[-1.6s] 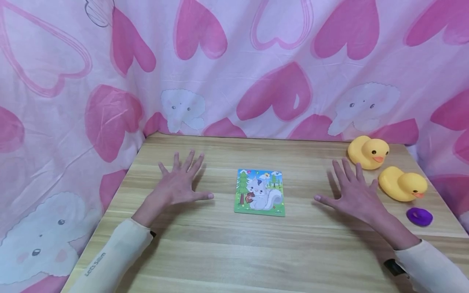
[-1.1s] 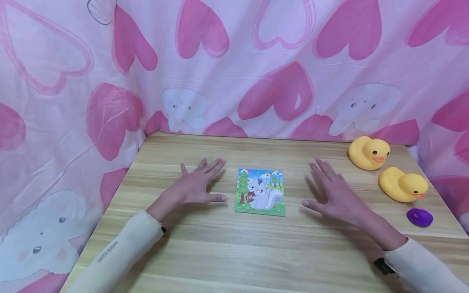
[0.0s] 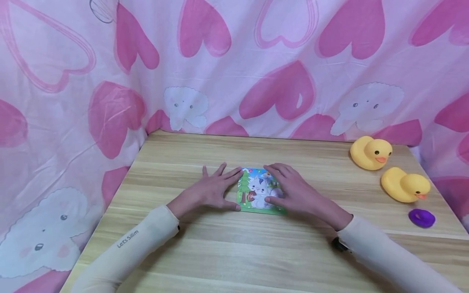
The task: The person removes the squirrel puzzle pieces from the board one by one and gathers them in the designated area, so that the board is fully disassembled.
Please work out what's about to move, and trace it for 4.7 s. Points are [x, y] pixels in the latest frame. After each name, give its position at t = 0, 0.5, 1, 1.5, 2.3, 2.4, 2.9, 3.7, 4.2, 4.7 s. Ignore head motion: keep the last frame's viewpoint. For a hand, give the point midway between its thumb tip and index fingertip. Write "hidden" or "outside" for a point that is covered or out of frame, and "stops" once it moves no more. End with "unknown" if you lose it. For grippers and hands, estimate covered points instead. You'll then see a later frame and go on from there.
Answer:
puzzle piece with treetop and sky: [250, 178] [250, 178] [250, 178] [252, 178] [253, 176] [253, 176] [252, 175] [266, 170] [289, 163] [292, 165]
right hand: [266, 184] [253, 182] [248, 182] [249, 182] [250, 179] [250, 179] [252, 177] [267, 171] [291, 165] [295, 165]

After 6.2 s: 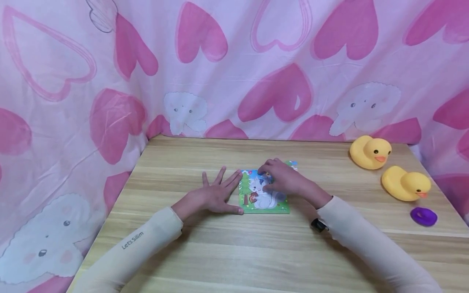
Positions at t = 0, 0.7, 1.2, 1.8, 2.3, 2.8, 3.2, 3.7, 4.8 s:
puzzle piece with sky and squirrel ear: [263, 178] [263, 178] [261, 176] [262, 175] [283, 164] [303, 165] [307, 167] stops
right hand: [261, 182] [261, 181] [261, 180] [263, 177] [287, 166] [307, 167] [311, 168] [309, 169] [278, 182]

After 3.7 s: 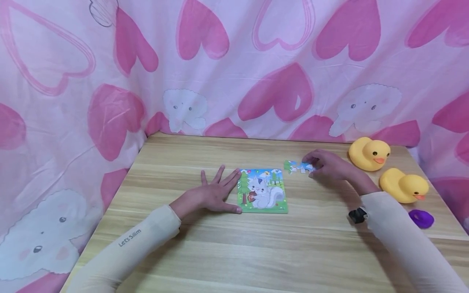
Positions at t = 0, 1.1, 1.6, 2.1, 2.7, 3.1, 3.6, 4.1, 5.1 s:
puzzle piece with flower and small trees: [276, 178] [276, 178] [276, 179] [275, 178] [274, 176] [288, 164] [313, 163] [325, 170] [325, 170]
right hand: [309, 169] [277, 181] [275, 181] [275, 180] [276, 177] [290, 165] [317, 163] [329, 169] [307, 162]

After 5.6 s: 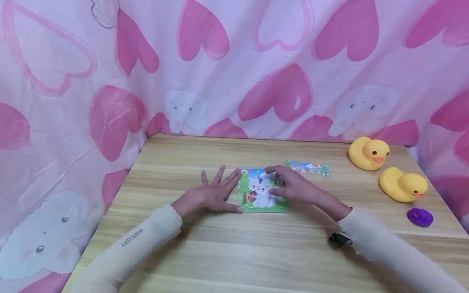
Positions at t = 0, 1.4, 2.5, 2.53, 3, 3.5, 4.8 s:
puzzle piece with tree and squirrel cheek: [249, 190] [250, 188] [250, 186] [250, 185] [257, 180] [290, 175] [292, 179]
right hand: [268, 181] [250, 191] [250, 190] [251, 190] [261, 182] [290, 178] [292, 182]

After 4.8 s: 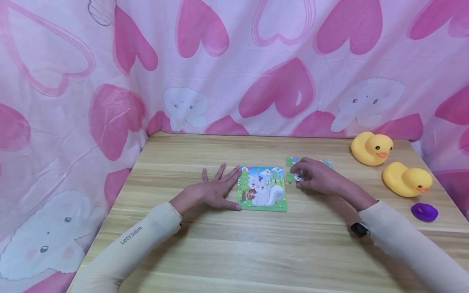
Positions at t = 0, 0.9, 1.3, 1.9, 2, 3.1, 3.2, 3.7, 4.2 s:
puzzle piece with white squirrel face: [262, 189] [262, 189] [262, 189] [261, 188] [261, 187] [306, 179] [310, 179] stops
right hand: [295, 180] [261, 193] [262, 187] [262, 187] [262, 187] [310, 178] [313, 178] [316, 180] [311, 178]

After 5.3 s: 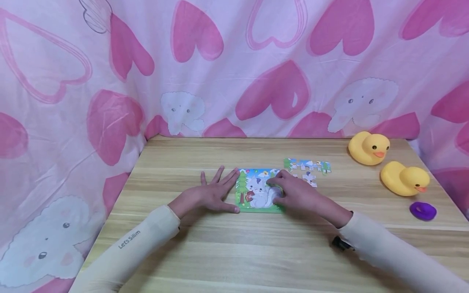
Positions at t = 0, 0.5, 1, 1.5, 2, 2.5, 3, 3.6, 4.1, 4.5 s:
puzzle piece with squirrel tail: [275, 191] [274, 191] [273, 190] [277, 185] [309, 180] [328, 182] stops
right hand: [271, 194] [271, 193] [272, 191] [278, 187] [311, 181] [331, 185] [329, 185] [320, 182] [285, 188] [252, 200]

